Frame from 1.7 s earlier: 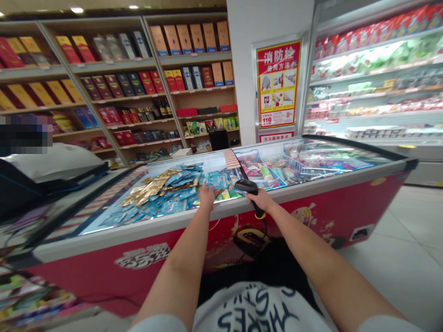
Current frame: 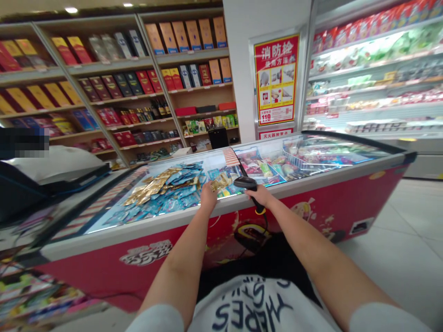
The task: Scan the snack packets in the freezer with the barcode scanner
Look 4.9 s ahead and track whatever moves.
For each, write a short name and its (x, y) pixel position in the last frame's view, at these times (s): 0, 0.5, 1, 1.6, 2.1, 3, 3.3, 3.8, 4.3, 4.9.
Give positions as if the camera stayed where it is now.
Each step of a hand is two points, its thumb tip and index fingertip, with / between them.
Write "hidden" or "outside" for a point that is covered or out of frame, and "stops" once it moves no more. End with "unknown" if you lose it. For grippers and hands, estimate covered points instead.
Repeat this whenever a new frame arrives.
gold snack packet: (217, 184) (221, 181) (219, 184) (196, 196) (203, 197) (195, 201) stops
left hand: (217, 190)/(214, 181) (217, 190)/(215, 183) (218, 191)/(216, 183) (189, 200)/(191, 198) (196, 199)/(196, 197) (225, 188)/(221, 182) (224, 188)/(221, 182) (224, 189)/(220, 182) (213, 195)/(214, 182) (206, 196)/(209, 191)

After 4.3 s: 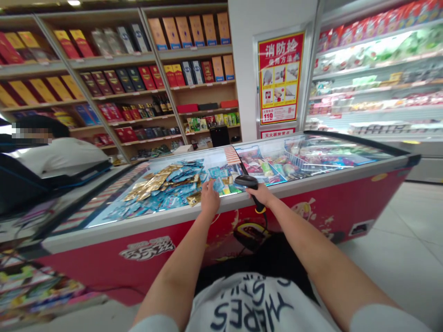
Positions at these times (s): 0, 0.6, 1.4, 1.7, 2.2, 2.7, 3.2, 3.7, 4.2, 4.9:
gold snack packet: hidden (222, 181) (222, 181) (229, 179) (229, 178) (226, 178) (226, 179) (218, 182) (207, 189) (212, 190)
left hand: (213, 192)/(215, 179) (206, 194)/(209, 189) (224, 184)/(221, 183) (229, 184)/(225, 181) (223, 186)/(222, 178) (220, 187)/(219, 178) (219, 187)/(219, 178) (208, 184)/(209, 176) (199, 186)/(201, 186) (212, 189)/(214, 189)

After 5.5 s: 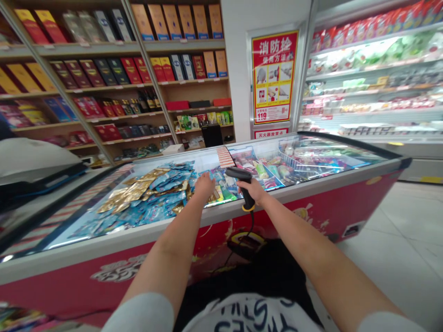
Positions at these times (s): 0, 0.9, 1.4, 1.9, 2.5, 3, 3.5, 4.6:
left hand: (213, 179)/(208, 173) (210, 186)/(207, 181) stops

